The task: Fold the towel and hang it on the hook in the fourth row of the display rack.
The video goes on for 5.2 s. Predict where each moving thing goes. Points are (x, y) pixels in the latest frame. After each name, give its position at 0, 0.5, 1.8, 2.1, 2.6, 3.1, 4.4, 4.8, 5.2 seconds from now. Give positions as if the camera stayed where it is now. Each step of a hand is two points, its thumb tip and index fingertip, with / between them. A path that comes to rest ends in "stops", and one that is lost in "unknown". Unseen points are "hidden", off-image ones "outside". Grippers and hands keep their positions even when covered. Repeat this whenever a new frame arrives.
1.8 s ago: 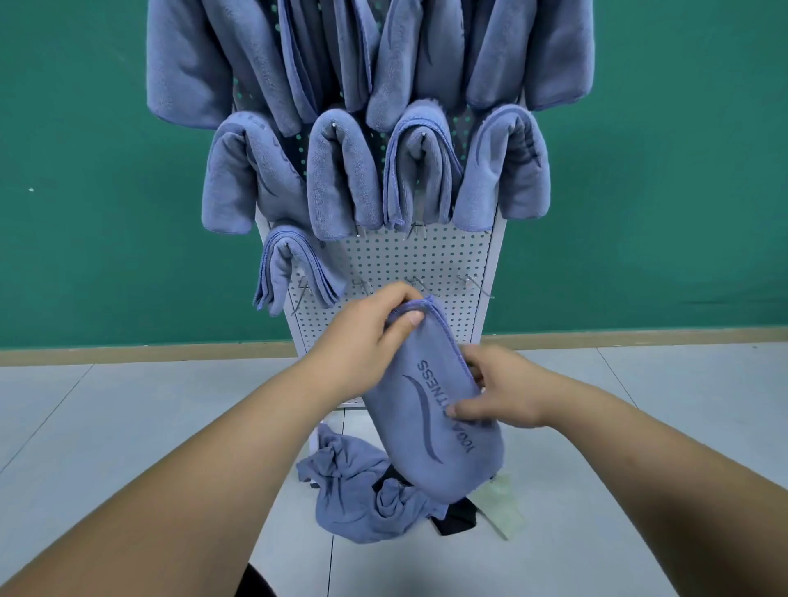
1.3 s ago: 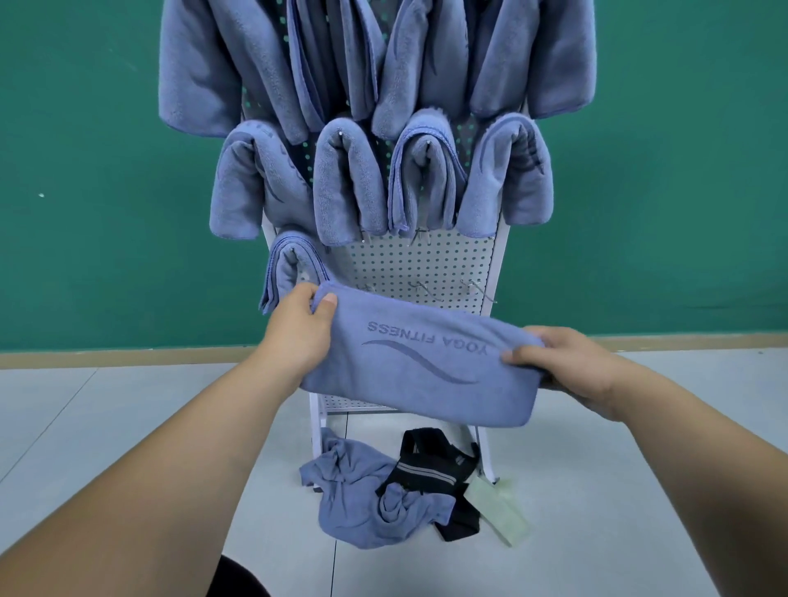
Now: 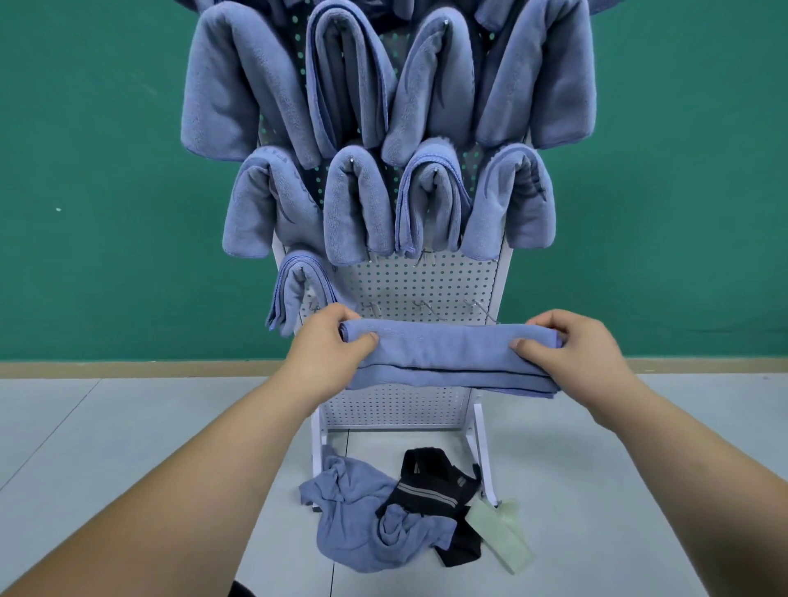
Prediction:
blue towel: (449, 356) (424, 317) (381, 265) (381, 260) (382, 276) (380, 283) stops
left hand: (371, 333)/(363, 332) (410, 311)/(394, 333) (349, 277)/(359, 255) (338, 268)/(344, 244) (351, 276)/(357, 284) (365, 306)/(345, 285) (368, 568)/(366, 526) (372, 572)/(369, 533) (376, 594)/(375, 547)
right hand: (517, 342)/(524, 341) (443, 340)/(420, 329) (379, 279)/(387, 247) (386, 277)/(391, 257) (382, 279)/(387, 261) (379, 315)/(399, 281) (404, 573)/(406, 520) (413, 558)/(412, 538) (417, 570)/(416, 567)

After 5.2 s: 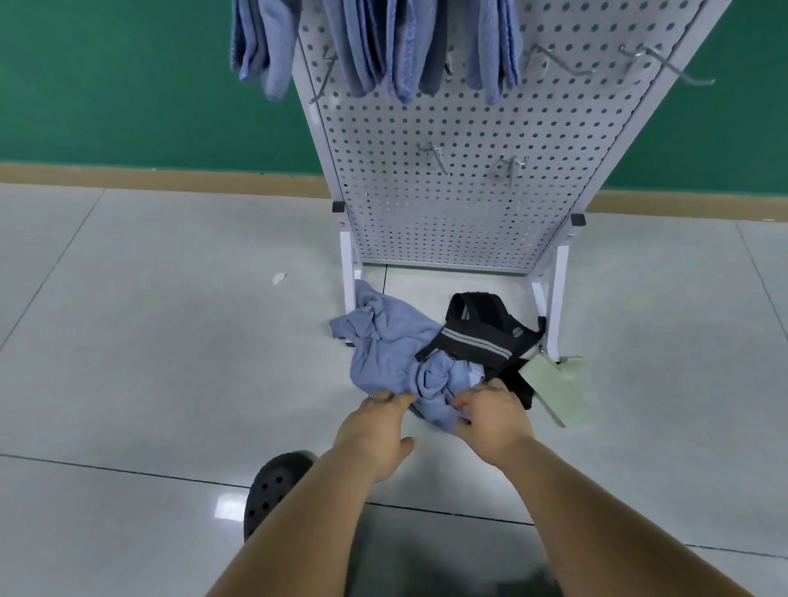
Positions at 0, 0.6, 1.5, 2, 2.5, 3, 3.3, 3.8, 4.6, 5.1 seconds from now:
blue towel: (400, 357) (477, 338) (607, 501) (694, 490) (603, 338) hidden outside (667, 279) hidden (785, 492)
left hand: (415, 437)/(414, 393) (451, 266)/(439, 258) (581, 136)/(566, 135) (630, 124)/(606, 124) (440, 76)/(395, 81) (597, 202)/(626, 146) (559, 159)/(553, 174) (353, 152)/(366, 170) (643, 262)/(616, 173) (626, 178)/(645, 135)
right hand: (460, 418)/(458, 413) (520, 299)/(520, 258) (652, 117)/(671, 59) (616, 156)/(618, 168) (704, 215)/(715, 223) (640, 218)/(658, 227) (670, 225)/(680, 227) (755, 231)/outside (630, 187)/(653, 197) (650, 147)/(702, 197)

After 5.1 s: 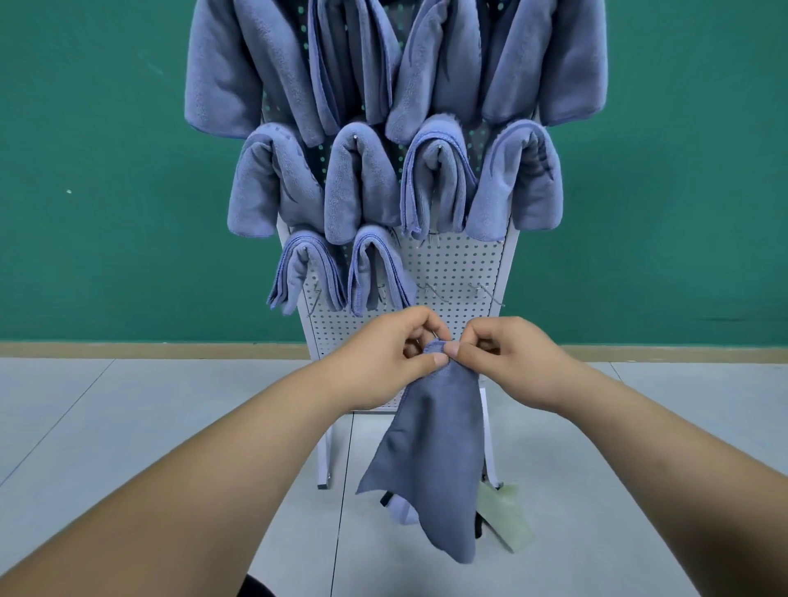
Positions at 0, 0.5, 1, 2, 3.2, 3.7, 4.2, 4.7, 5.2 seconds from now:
blue towel: (433, 443) (430, 401) (430, 388) (448, 420) (435, 385) (425, 412) (445, 403) (431, 362) (454, 355)
left hand: (443, 359)/(445, 343) (367, 329)/(370, 309) (349, 329)/(338, 331) (437, 328)/(433, 338) (412, 343)/(399, 337) (388, 347)/(391, 320) (440, 336)/(427, 337) (359, 288)/(353, 295) (362, 303)/(345, 305)
right hand: (447, 348)/(472, 365) (507, 393)/(524, 398) (539, 350)/(540, 351) (451, 335)/(454, 337) (503, 334)/(497, 337) (490, 335)/(483, 336) (441, 366)/(445, 337) (510, 402)/(515, 393) (536, 307)/(556, 295)

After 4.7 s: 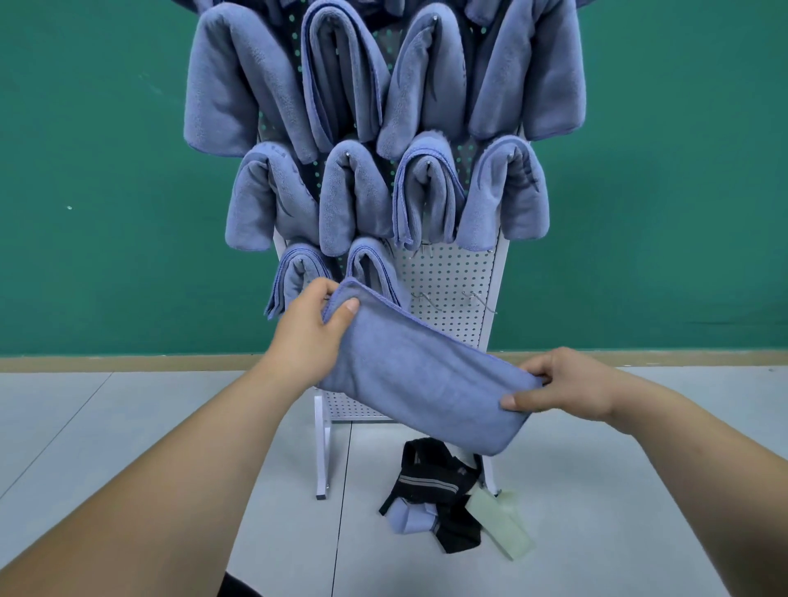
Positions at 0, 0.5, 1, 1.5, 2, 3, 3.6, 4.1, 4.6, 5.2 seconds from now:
blue towel: (425, 369) (447, 362) (447, 347) (447, 344) (446, 338) (443, 322) (413, 275) (420, 253) (420, 265) (422, 276)
left hand: (353, 299)/(348, 305) (357, 313)/(340, 315) (383, 351)/(376, 318) (365, 330)/(357, 330) (416, 354)/(406, 341) (410, 331)/(411, 309) (390, 282)/(391, 274) (398, 256)/(395, 261) (404, 272)/(403, 287) (414, 322)/(396, 304)
right hand: (502, 407)/(507, 399) (525, 314)/(545, 302) (517, 341)/(519, 315) (530, 335)/(532, 335) (468, 332)/(482, 309) (441, 306)/(457, 299) (437, 288)/(430, 266) (444, 266)/(440, 246) (435, 277)/(437, 256) (428, 327)/(457, 287)

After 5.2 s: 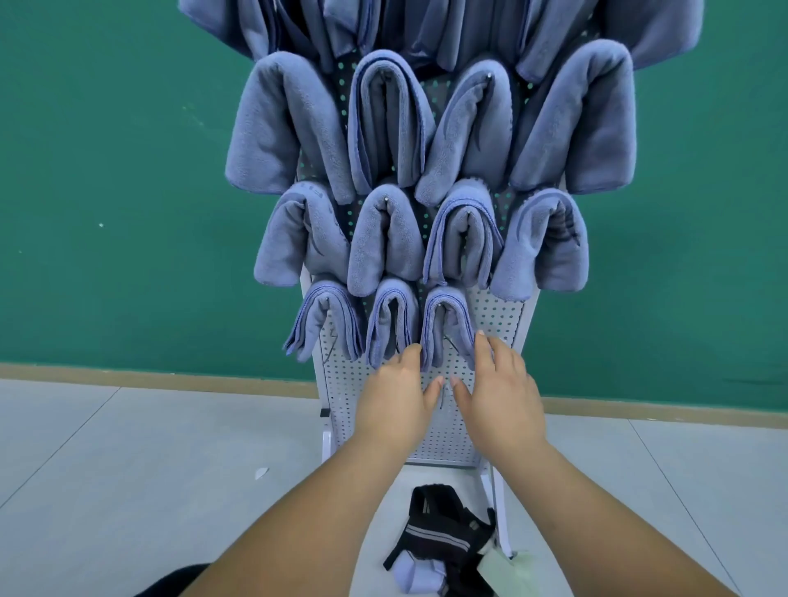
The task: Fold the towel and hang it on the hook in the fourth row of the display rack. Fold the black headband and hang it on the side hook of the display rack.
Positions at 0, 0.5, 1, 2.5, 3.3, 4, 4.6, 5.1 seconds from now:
black headband with gray stripes: (438, 529) (438, 529) (438, 529) (439, 495) (465, 428) (478, 464) (474, 460) (455, 458)
left hand: (440, 370)/(420, 349) (433, 509)/(423, 455) outside/(406, 557) (440, 519)/(429, 467) (437, 437)/(451, 421) (423, 458)/(431, 421) (436, 418)/(447, 425) (444, 400)/(449, 400)
right hand: (453, 376)/(484, 334) (457, 519)/(470, 462) outside/(465, 576) (453, 491)/(458, 480) (459, 463)/(474, 413) (477, 435)/(492, 448) (467, 414)/(471, 422) (454, 416)/(473, 410)

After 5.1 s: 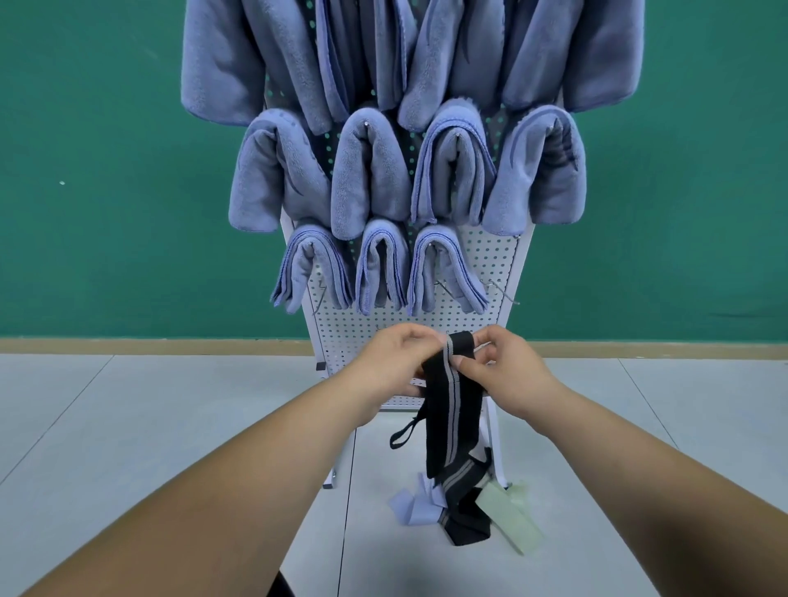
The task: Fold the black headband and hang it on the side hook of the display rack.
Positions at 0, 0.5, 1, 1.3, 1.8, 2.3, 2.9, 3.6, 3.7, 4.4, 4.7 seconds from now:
black headband with gray stripes: (451, 396) (434, 365) (431, 361) (437, 373) (454, 381) (456, 382) (459, 374) (464, 363) (461, 363) (446, 374) (450, 366)
left hand: (438, 341)/(443, 341) (420, 361)/(436, 348) (417, 346)/(423, 338) (409, 344)/(409, 335) (427, 384)/(420, 369) (446, 370)/(445, 370) (449, 377)/(441, 363) (442, 388)/(437, 368) (440, 389)/(433, 370) (422, 367)/(426, 356) (424, 361)/(428, 348)
right hand: (449, 356)/(467, 350) (444, 356)/(449, 352) (442, 367)/(448, 368) (445, 379)/(466, 375) (464, 371)/(475, 348) (460, 368)/(465, 333) (469, 362)/(471, 333) (476, 345)/(479, 330) (472, 347)/(475, 330) (440, 390)/(443, 351) (452, 355)/(461, 319)

